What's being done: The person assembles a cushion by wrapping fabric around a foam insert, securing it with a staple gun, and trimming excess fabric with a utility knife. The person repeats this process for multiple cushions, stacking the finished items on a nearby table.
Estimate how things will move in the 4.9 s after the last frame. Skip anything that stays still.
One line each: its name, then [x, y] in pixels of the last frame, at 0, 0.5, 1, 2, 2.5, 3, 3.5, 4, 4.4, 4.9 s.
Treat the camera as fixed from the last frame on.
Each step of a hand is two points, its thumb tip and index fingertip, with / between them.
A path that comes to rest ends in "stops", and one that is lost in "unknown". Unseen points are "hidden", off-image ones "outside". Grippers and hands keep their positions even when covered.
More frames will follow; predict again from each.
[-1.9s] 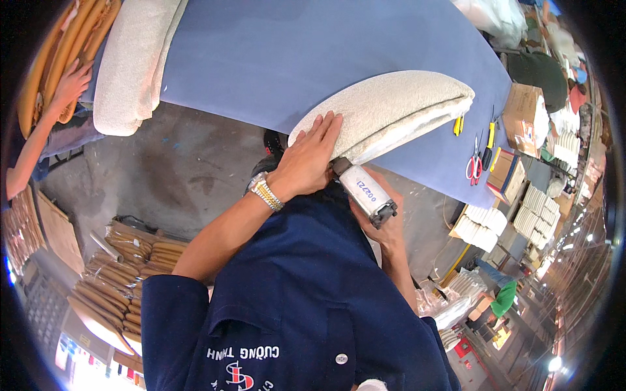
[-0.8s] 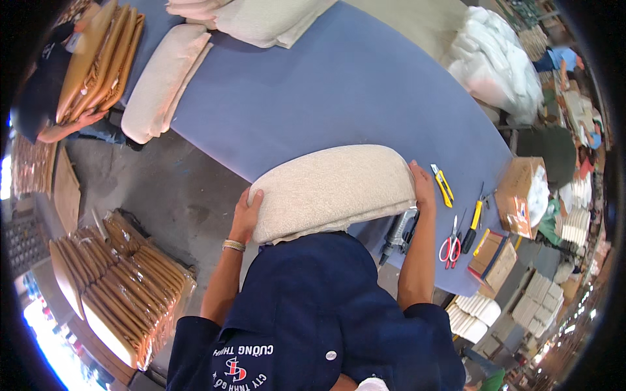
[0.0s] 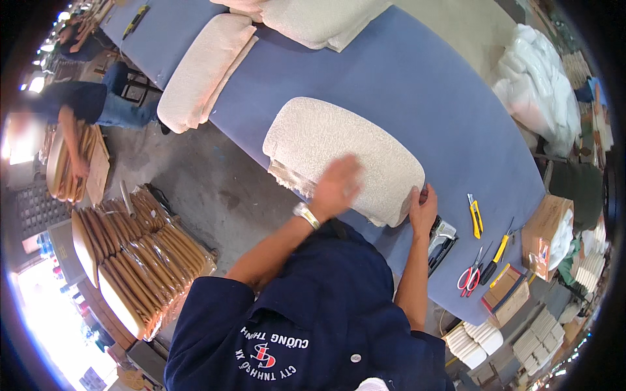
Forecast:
beige fabric cushion: [342, 158] [349, 160] [357, 144] [364, 157] [349, 158] [376, 129] [387, 155] [401, 152] [393, 152] [396, 152]
yellow utility knife: [475, 216] [475, 216] [475, 216] [475, 216] [475, 216] [475, 216] [475, 216] [475, 216] [474, 214] [478, 194]
left hand: [356, 186]/[358, 167] [274, 118]/[276, 125] [243, 151]/[262, 144] [273, 140]/[286, 140] [315, 119]/[328, 122] [350, 159]/[356, 142] [349, 174]/[366, 170] [432, 92]/[420, 74] [431, 90]/[421, 85] [441, 86]/[424, 84]
right hand: [414, 189]/[426, 185] [429, 174]/[432, 172] [452, 112]/[459, 104] [434, 146]/[432, 144] [382, 246]/[384, 220] [383, 202]/[398, 177] [398, 204]/[399, 199] [408, 188]/[415, 171] [461, 208]/[474, 201] [472, 189]/[479, 191]

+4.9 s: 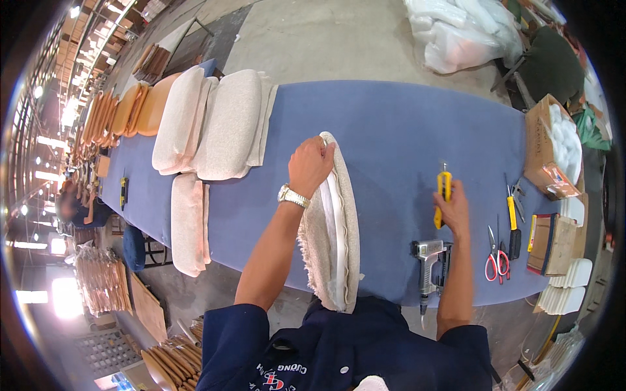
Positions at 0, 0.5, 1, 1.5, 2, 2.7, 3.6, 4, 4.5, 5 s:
beige fabric cushion: [331, 225] [344, 223] [349, 224] [351, 224] [350, 224] [350, 224] [349, 237] [344, 230] [347, 237] [342, 229]
yellow utility knife: [443, 194] [364, 174] [364, 169] [366, 169] [367, 180] [373, 210] [379, 249] [375, 247] [373, 249] [371, 251]
beige fabric strip: hidden hidden hidden hidden hidden hidden [357, 173] [349, 190] [356, 182] [358, 166]
left hand: [332, 144]/[319, 154] [328, 143]/[326, 161] [335, 143]/[334, 160] [336, 143]/[335, 160] [334, 142]/[333, 159] [329, 143]/[325, 158] [351, 151]/[339, 171] [359, 190]/[341, 189] [357, 183]/[351, 185] [328, 160]/[329, 161]
right hand: [436, 193]/[446, 188] [352, 164]/[362, 162] [355, 162]/[364, 156] [357, 165]/[367, 162] [356, 176]/[367, 170] [362, 202]/[374, 196] [369, 244]/[376, 233] [364, 237]/[370, 231] [369, 244]/[368, 236] [363, 243]/[366, 231]

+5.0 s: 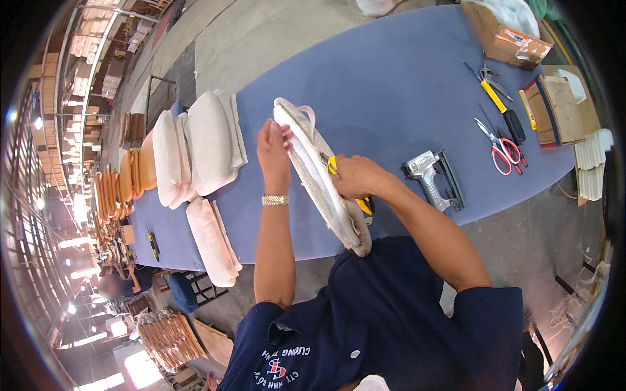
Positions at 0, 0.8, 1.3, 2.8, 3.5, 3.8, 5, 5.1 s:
yellow utility knife: [348, 183] [347, 186] [346, 182] [339, 178] [361, 212] [364, 222] [384, 238] [386, 245]
beige fabric strip: [308, 117] [307, 125] [311, 132] [309, 142] [301, 143] [334, 156] [350, 168] [347, 167]
left hand: [278, 125]/[282, 126] [301, 135]/[303, 141] [301, 135]/[302, 142] [288, 140]/[291, 149] [295, 142]/[299, 150] [334, 176]/[316, 182] [341, 166]/[339, 168] [339, 165]/[339, 167]
right hand: [342, 181]/[346, 172] [341, 182]/[344, 172] [342, 179]/[345, 171] [332, 173]/[339, 166] [351, 205]/[356, 198] [354, 215]/[359, 207] [368, 233]/[382, 228] [370, 239]/[384, 234]

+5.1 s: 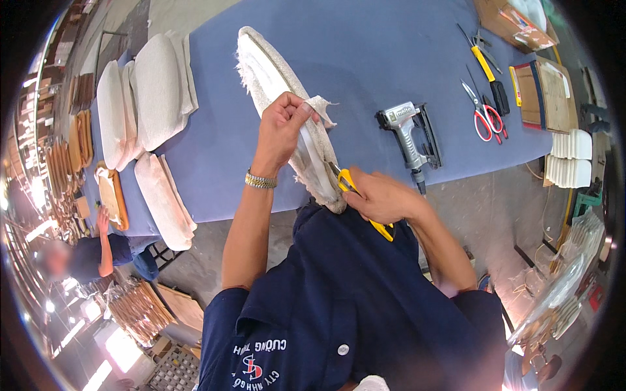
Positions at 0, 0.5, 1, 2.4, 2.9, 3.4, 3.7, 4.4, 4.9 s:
beige fabric cushion: [291, 119] [294, 120] [289, 124] [265, 142] stops
yellow utility knife: [363, 201] [366, 215] [362, 225] [442, 109] stops
beige fabric strip: [319, 109] [317, 104] [295, 99] [300, 218] [354, 216] [445, 261] hidden hidden hidden
left hand: [310, 106]/[308, 109] [308, 98]/[307, 103] [284, 94]/[285, 100] [293, 231]/[292, 230] [314, 277]/[309, 268] [329, 291]/[324, 281] [311, 359]/[301, 348] outside [170, 257]/[161, 231]
right hand: [344, 194]/[359, 187] [350, 213]/[362, 203] [344, 222]/[353, 209] [312, 228]/[313, 223] [365, 217]/[365, 214] [445, 250]/[446, 246] [459, 194]/[462, 185] [372, 215]/[370, 209] [325, 146]/[326, 142]

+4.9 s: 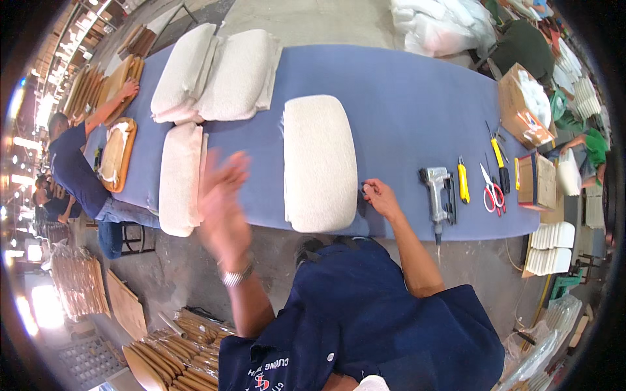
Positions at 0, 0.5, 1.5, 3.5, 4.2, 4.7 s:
beige fabric cushion: [320, 163] [319, 151] [361, 139] [280, 336] outside outside
left hand: [223, 202]/[220, 175] [301, 154]/[286, 152] [358, 135]/[350, 124] [296, 361]/[302, 351] outside outside
right hand: [364, 189]/[363, 188] [334, 172]/[347, 165] [363, 117]/[363, 99] [268, 321]/[274, 307] outside outside

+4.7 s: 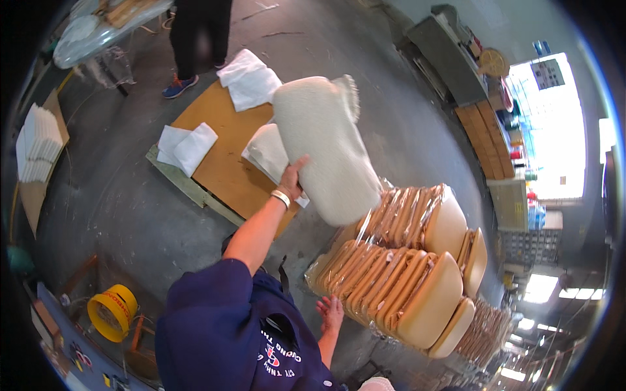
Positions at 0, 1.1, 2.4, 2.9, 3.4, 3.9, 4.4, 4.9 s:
beige fabric cushion: [325, 150] [463, 194] hidden hidden hidden hidden hidden hidden
left hand: [307, 161]/[304, 158] outside unknown
right hand: [334, 298]/[330, 296] [271, 284]/[271, 280] [179, 330]/[179, 326] [198, 387]/[199, 384] outside outside outside outside

